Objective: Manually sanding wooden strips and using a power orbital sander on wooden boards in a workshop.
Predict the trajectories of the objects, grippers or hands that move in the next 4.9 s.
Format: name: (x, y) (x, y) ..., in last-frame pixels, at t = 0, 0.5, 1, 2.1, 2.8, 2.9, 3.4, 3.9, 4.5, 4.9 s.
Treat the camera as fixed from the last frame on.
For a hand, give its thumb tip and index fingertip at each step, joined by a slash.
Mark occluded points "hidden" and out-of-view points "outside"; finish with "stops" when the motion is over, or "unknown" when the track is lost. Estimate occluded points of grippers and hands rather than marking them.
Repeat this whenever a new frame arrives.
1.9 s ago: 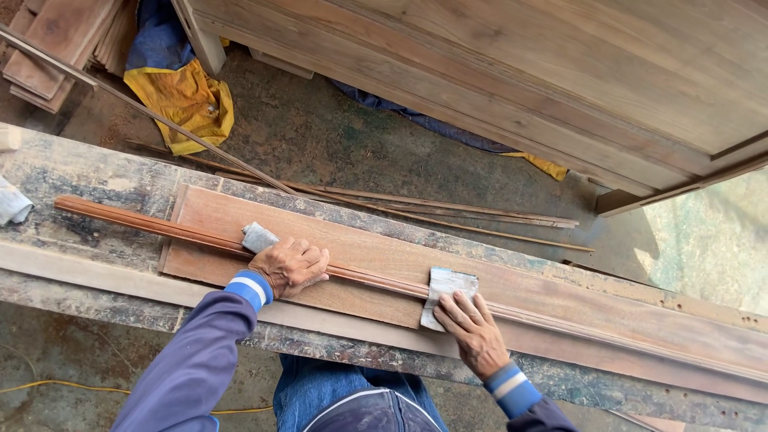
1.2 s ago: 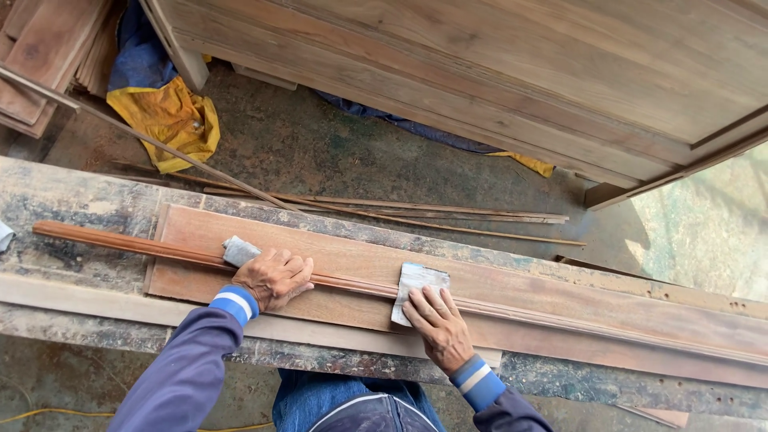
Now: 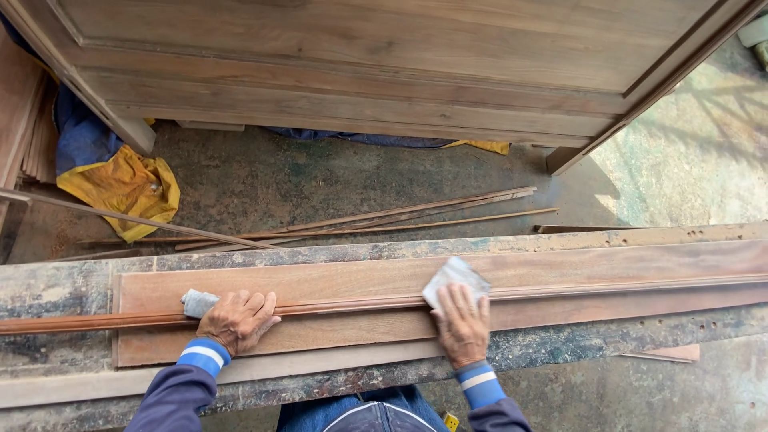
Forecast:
flat folded sandpaper sheet: (456, 283) (474, 279) (497, 284) (536, 274) (535, 290) (553, 309) (514, 287) (481, 345) (573, 275) (481, 241)
small rolled sandpaper piece: (199, 304) (198, 302) (192, 324) (196, 328) (165, 393) (184, 418) (246, 348) (298, 289) (322, 292) (343, 285)
long wooden board with molded edge strip: (402, 290) (404, 288) (404, 295) (446, 278) (394, 301) (387, 299) (417, 283) (475, 258) (475, 234) (507, 219)
left hand: (276, 318)/(274, 295) (278, 318)/(273, 294) (273, 335)/(267, 310) (269, 336)/(268, 310) (260, 361)/(246, 339) (260, 360)/(243, 347) (288, 388)/(290, 379) (364, 306)/(363, 275) (368, 294)/(384, 273) (389, 294)/(402, 272)
right hand: (437, 309)/(445, 286) (452, 298)/(463, 279) (471, 299)/(485, 282) (500, 276)/(506, 264) (522, 301)/(516, 281) (519, 298)/(512, 279) (494, 302)/(490, 286) (489, 355)/(486, 340) (558, 296)/(569, 279) (458, 265)/(464, 245)

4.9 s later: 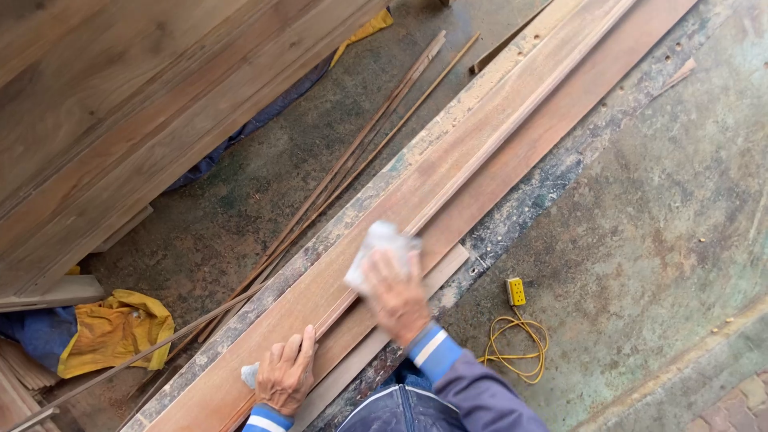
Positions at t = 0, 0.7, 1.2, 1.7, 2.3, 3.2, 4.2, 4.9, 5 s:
flat folded sandpaper sheet: (382, 253) (472, 193) (453, 201) (412, 243) (422, 235) (284, 416) outside outside outside
small rolled sandpaper piece: (251, 374) (261, 377) (259, 375) (262, 363) (257, 366) hidden hidden hidden hidden
long wooden board with molded edge strip: (414, 204) (426, 195) (421, 197) (440, 192) (424, 201) outside stops
left hand: (311, 351)/(311, 327) (311, 356)/(313, 340) (321, 351)/(313, 342) (322, 338)/(315, 320) (319, 343)/(314, 327) outside outside outside outside
right hand: (370, 287)/(362, 269) (451, 223)/(455, 197) (435, 233)/(436, 206) (409, 261)/(400, 245) (418, 256)/(404, 244) (297, 431)/(288, 407) outside outside outside

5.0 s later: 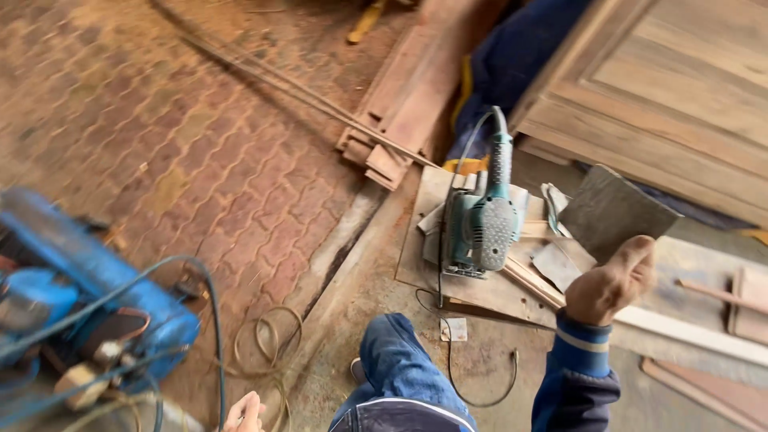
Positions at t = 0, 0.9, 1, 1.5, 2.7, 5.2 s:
flat folded sandpaper sheet: (616, 214) (573, 171) (570, 177) (590, 254) (606, 237) (733, 293)
small rolled sandpaper piece: hidden (279, 110) (282, 85) (328, 29) (586, 171) hidden
left hand: (258, 393)/(255, 390) (305, 71)/(309, 78) (313, 53)/(317, 61) (365, 4)/(367, 14) (551, 212)/(574, 220) unknown
right hand: (648, 239)/(618, 266) (566, 177)/(566, 183) (571, 184)/(569, 193) (586, 254)/(581, 267) (588, 235)/(599, 246) (706, 275)/(752, 286)

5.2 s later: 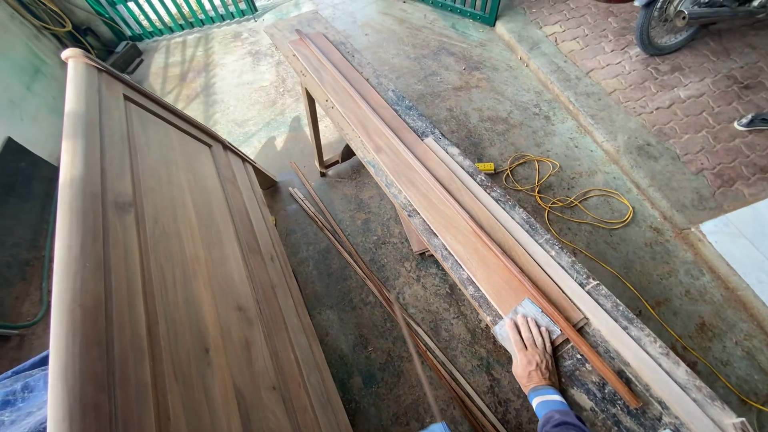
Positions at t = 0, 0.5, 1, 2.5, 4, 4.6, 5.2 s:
flat folded sandpaper sheet: (526, 324) (519, 308) (522, 299) (464, 241) (428, 214) (369, 121) (369, 123)
small rolled sandpaper piece: hidden (313, 424) (307, 297) (322, 196) (361, 181) (306, 91) (364, 83)
long wooden board with molded edge strip: (414, 186) (414, 186) (414, 186) (414, 186) (414, 186) (414, 186) (390, 166)
right hand: (519, 343)/(510, 319) (512, 331)/(504, 302) (508, 318)/(506, 297) (454, 251)/(458, 240) (437, 225)/(437, 212) (361, 134)/(368, 117) (359, 134)/(368, 117)

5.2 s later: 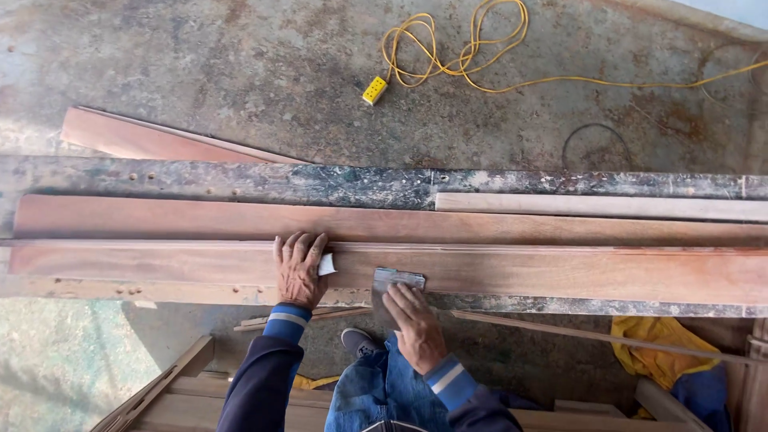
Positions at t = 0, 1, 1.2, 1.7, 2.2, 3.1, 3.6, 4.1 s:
flat folded sandpaper sheet: (397, 292) (507, 241) (418, 238) (489, 234) (557, 236) (512, 262) (498, 248) (449, 261)
small rolled sandpaper piece: (325, 264) (317, 241) (318, 240) (323, 238) (321, 239) (321, 241) (320, 245) (319, 249)
long wooden board with molded edge strip: (408, 264) (413, 270) (438, 269) (421, 271) (432, 267) (435, 271) (427, 275) (414, 280)
left hand: (327, 265)/(322, 234) (321, 236)/(308, 235) (325, 233)/(311, 236) (330, 230)/(315, 236) (327, 230)/(313, 236) (328, 236)/(312, 238) (326, 240)/(310, 241) (324, 244)/(309, 243)
right hand: (401, 314)/(396, 293) (480, 251)/(487, 231) (399, 254)/(422, 234) (463, 259)/(468, 234) (509, 253)/(514, 231) (498, 280)/(517, 266) (503, 257)/(497, 237) (456, 263)/(454, 249)

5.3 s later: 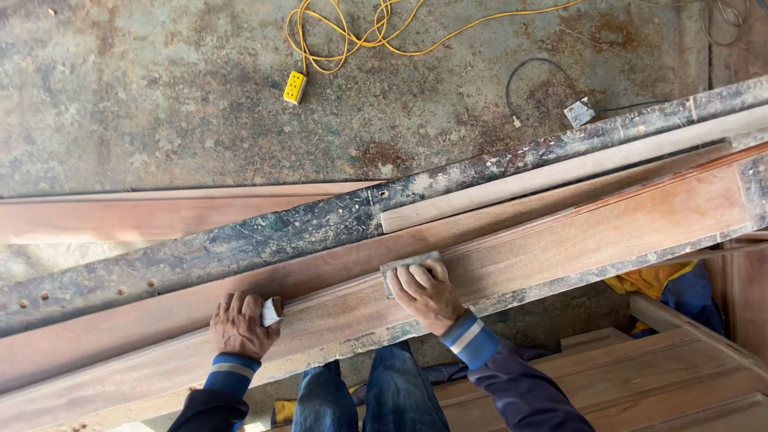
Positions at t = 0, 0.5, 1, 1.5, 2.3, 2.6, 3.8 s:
flat folded sandpaper sheet: (409, 270) (430, 276) (433, 259) (476, 241) (539, 230) (498, 242) (446, 277)
long wooden board with molded edge strip: (384, 300) (392, 297) (401, 288) (403, 280) (412, 282) (409, 281) (401, 288)
left hand: (279, 315)/(260, 308) (276, 308)/(260, 309) (278, 297)/(262, 307) (283, 292)/(267, 302) (284, 293)/(268, 304) (286, 293)/(269, 303) (307, 307)/(273, 304)
right hand: (401, 282)/(396, 272) (422, 287)/(418, 272) (440, 261)/(447, 247) (463, 265)/(465, 238) (502, 245)/(503, 222) (467, 254)/(475, 237) (474, 281)/(482, 261)

